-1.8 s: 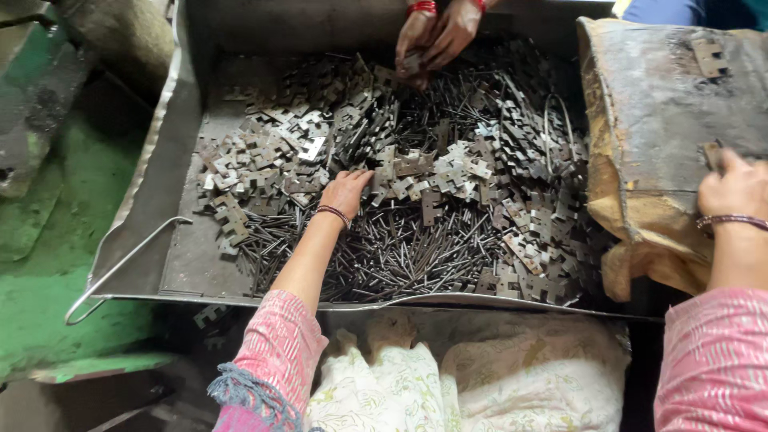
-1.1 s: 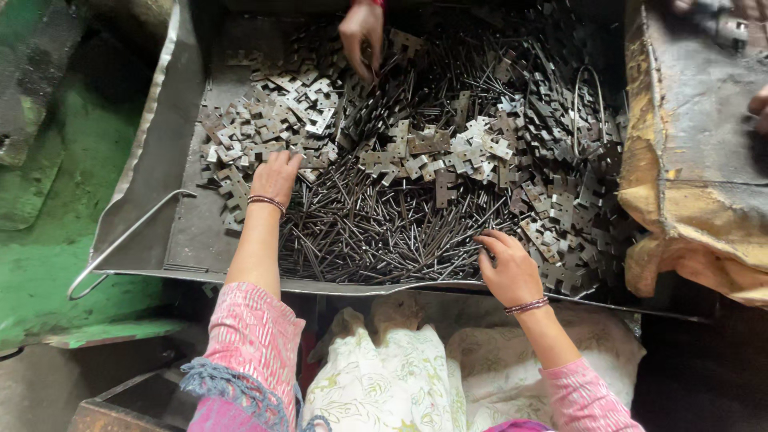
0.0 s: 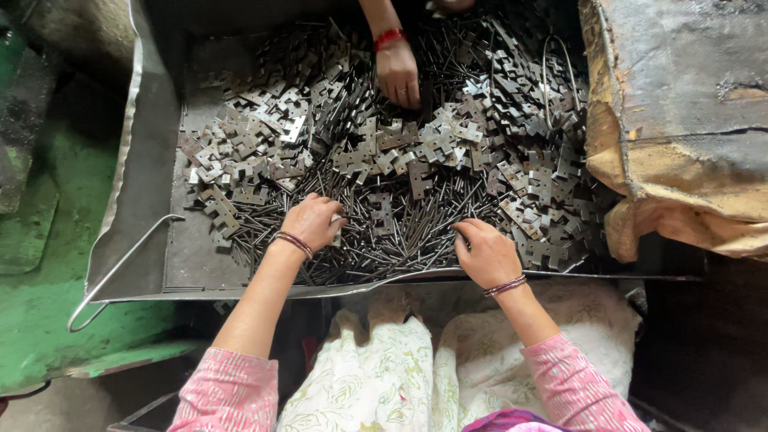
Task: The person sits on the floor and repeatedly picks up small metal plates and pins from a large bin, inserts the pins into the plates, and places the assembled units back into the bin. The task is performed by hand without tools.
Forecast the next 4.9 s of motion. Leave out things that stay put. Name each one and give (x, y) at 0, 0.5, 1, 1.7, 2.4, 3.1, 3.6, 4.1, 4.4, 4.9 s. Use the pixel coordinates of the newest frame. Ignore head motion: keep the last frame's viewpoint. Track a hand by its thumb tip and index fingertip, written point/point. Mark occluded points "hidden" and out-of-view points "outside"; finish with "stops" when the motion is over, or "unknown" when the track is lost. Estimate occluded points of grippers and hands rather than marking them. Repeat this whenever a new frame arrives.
shiny notched hinge plate: hidden hidden hidden (405, 235) (401, 216) (396, 213) (391, 210) (388, 214) (390, 225) (391, 213)
dark notched hinge plate: (419, 179) (419, 179) (419, 179) (419, 179) (419, 179) (420, 175) (423, 192) (396, 216) (396, 224) (399, 224)
left hand: (338, 225)/(336, 213) (318, 202)/(319, 197) (411, 248)/(415, 245) (414, 228)/(413, 225) (416, 231)/(412, 215) (412, 228)/(405, 212) (402, 214)/(400, 204) (396, 203)/(399, 208) (388, 196)/(401, 208) (401, 208)/(400, 203)
right hand: (459, 237)/(455, 227) (459, 235)/(457, 226) (462, 233)/(461, 225) (460, 235)/(458, 226) (436, 181)/(433, 174) (438, 183)/(437, 179) (432, 206)/(439, 193) (408, 233)/(414, 217) (403, 236)/(406, 221) (407, 235)/(412, 215)

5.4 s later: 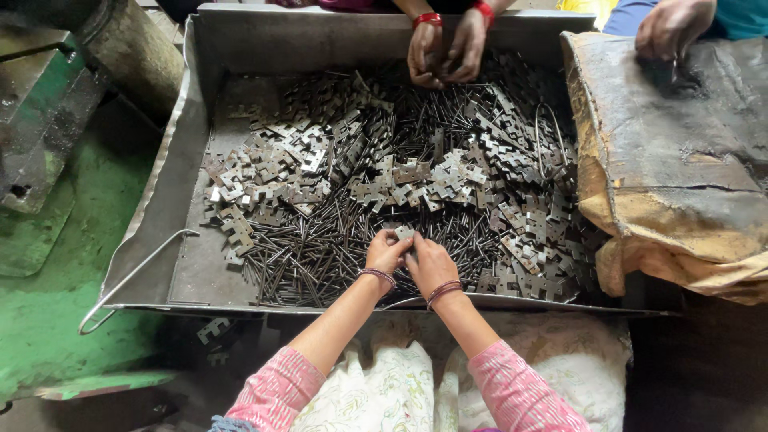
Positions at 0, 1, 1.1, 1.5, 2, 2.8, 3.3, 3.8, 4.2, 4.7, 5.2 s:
shiny notched hinge plate: (403, 235) (418, 247) (464, 220) (718, 127) (720, 154) (720, 154) hidden hidden hidden hidden hidden
dark notched hinge plate: (409, 242) (425, 254) (472, 227) (730, 128) (732, 155) (732, 155) hidden hidden hidden hidden hidden
grey notched hinge plate: (390, 233) (390, 233) (390, 233) (390, 233) (397, 241) (406, 252) (403, 244) (413, 250) (407, 246) stops
notched steel hinge plate: hidden hidden hidden hidden hidden hidden hidden (510, 242) (497, 243) (408, 234) (411, 238)
left hand: (409, 240)/(403, 234) (397, 227)/(407, 235) (391, 224)/(403, 230) (373, 232)/(374, 227) (393, 247)/(395, 247) (405, 252)/(408, 242) (404, 249)/(408, 240) (408, 252)/(416, 241) (405, 249)/(413, 238) stops
right hand: (407, 256)/(417, 230) (426, 260)/(428, 237) (472, 231)/(476, 221) (689, 154)/(696, 143) (630, 198)/(626, 182) (448, 262)/(445, 259) (411, 244)/(414, 236) (509, 249)/(516, 247) (503, 253)/(512, 250) (407, 246)/(424, 245) (416, 245)/(426, 229)

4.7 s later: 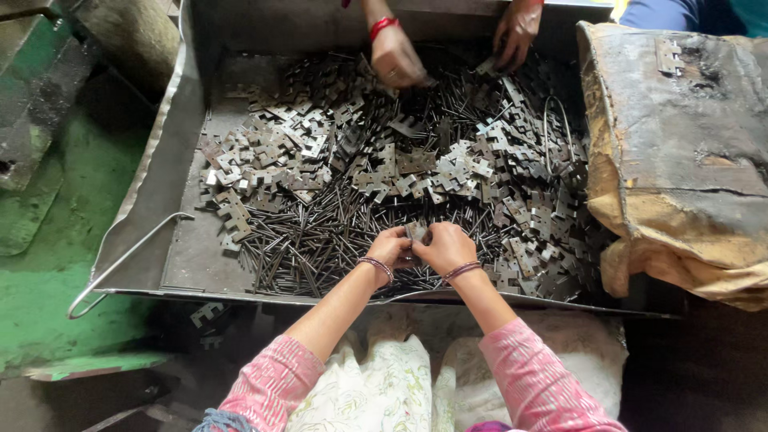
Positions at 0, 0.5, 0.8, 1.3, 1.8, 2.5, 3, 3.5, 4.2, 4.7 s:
grey notched hinge plate: (413, 234) (415, 238) (415, 238) (712, 142) (714, 156) (714, 156) (714, 156) (714, 156) hidden hidden
notched steel hinge plate: (421, 233) (423, 236) (420, 240) (721, 143) (724, 156) (724, 156) (724, 156) (724, 156) hidden hidden
left hand: (410, 240)/(419, 232) (411, 240)/(420, 229) (416, 242)/(423, 229) (310, 196)/(317, 182) (310, 202)/(308, 188) (398, 224)/(399, 222) (403, 236)/(403, 226) (405, 237)/(407, 229) (403, 236)/(408, 227) (413, 237)/(407, 229)
right hand: (415, 242)/(431, 242) (424, 243)/(435, 226) (419, 249)/(424, 225) (683, 175)/(684, 152) (603, 182)/(590, 167) (438, 251)/(432, 237) (456, 239)/(455, 234) (423, 241)/(432, 240) (511, 248)/(524, 243) (504, 247)/(519, 236)

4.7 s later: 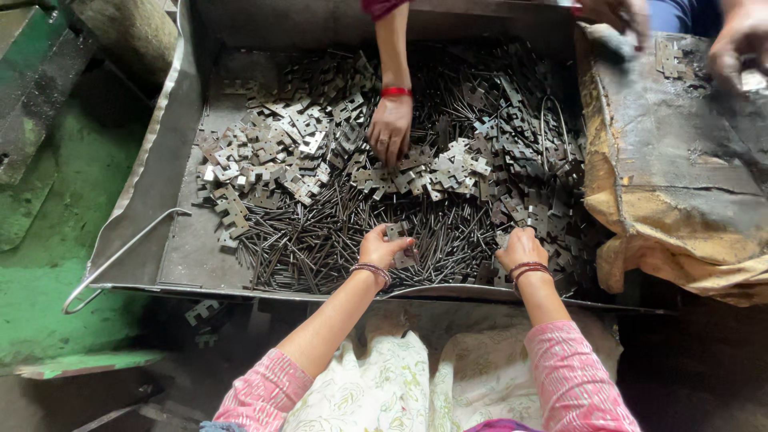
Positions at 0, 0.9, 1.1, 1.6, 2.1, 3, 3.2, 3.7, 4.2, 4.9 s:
notched steel hinge plate: (400, 242) (402, 240) (403, 241) (400, 233) (406, 235) (631, 167) (697, 147) (697, 147) hidden hidden
notched steel hinge plate: (504, 240) (410, 241) (410, 239) (407, 238) (413, 240) (643, 168) (710, 147) (710, 147) hidden hidden
left hand: (410, 241)/(404, 233) (393, 225)/(403, 232) (392, 224)/(404, 230) (398, 230)/(405, 224) (404, 234)/(411, 227) (374, 207)/(381, 200) (351, 188)/(360, 167) (357, 197)/(354, 190) (298, 182)/(302, 176) (309, 209)/(308, 205)
right hand: (501, 251)/(516, 240) (403, 252)/(420, 247) (409, 243)/(422, 243) (404, 253)/(415, 227) (413, 251)/(417, 230) unknown

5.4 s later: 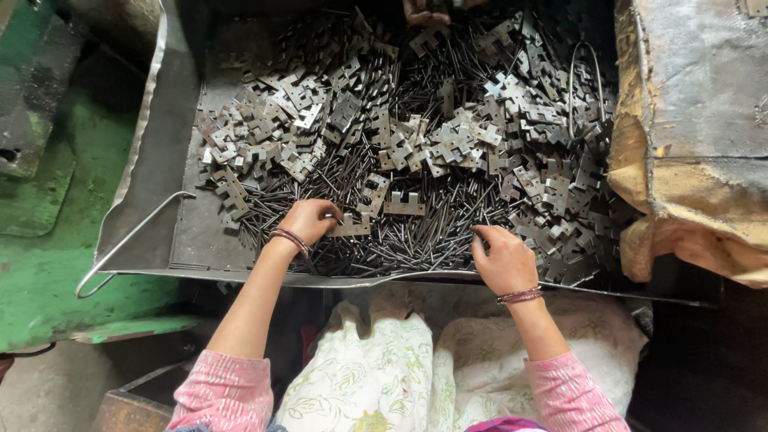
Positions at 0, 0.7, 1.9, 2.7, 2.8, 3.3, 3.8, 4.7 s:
notched steel hinge plate: (404, 204) (404, 204) (404, 204) (410, 200) (407, 201) (391, 203) (380, 203) (388, 200)
notched steel hinge plate: (350, 224) hidden hidden hidden hidden hidden (407, 210) (399, 218)
left hand: (338, 222)/(342, 216) (383, 209)/(386, 207) (429, 230)/(430, 226) (412, 205)/(409, 205) (403, 213)/(402, 216) (399, 226)/(398, 221) (398, 218)/(391, 203) (391, 211)/(393, 197)
right hand: (477, 239)/(476, 227) (479, 237)/(477, 227) (481, 237)/(479, 228) (476, 237)/(477, 226) (464, 232)/(465, 219) (420, 206)/(414, 198) (411, 223)/(419, 221) (396, 218)/(408, 217)

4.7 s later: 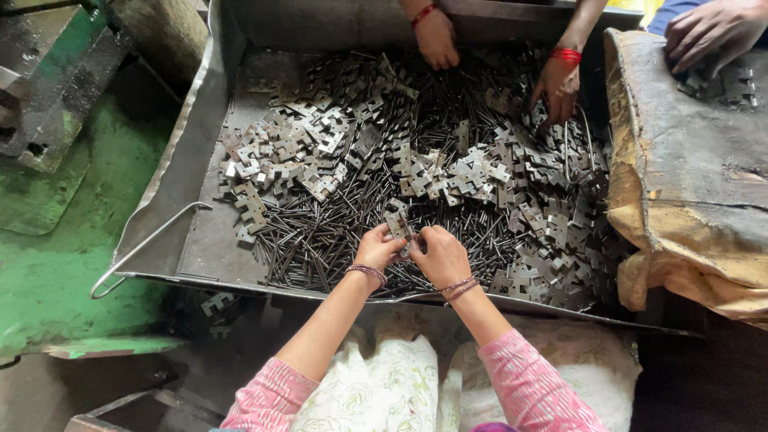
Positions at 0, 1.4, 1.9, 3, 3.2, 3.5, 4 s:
notched steel hinge plate: (401, 228) (397, 227) (396, 229) (621, 159) (737, 147) (726, 154) (724, 164)
notched steel hinge plate: (415, 244) (405, 229) (404, 230) (631, 164) (748, 147) (738, 156) (736, 165)
left hand: (404, 239)/(405, 226) (393, 228)/(401, 222) (389, 228)/(401, 224) (378, 209)/(378, 201) (403, 223)/(394, 210) (387, 218)/(388, 205) (412, 239)/(417, 230)
right hand: (412, 243)/(423, 244) (406, 233)/(421, 228) (406, 224)/(412, 218) (624, 181)/(622, 161) (708, 166)/(711, 151) (711, 183)/(707, 171) (458, 261)/(454, 249)

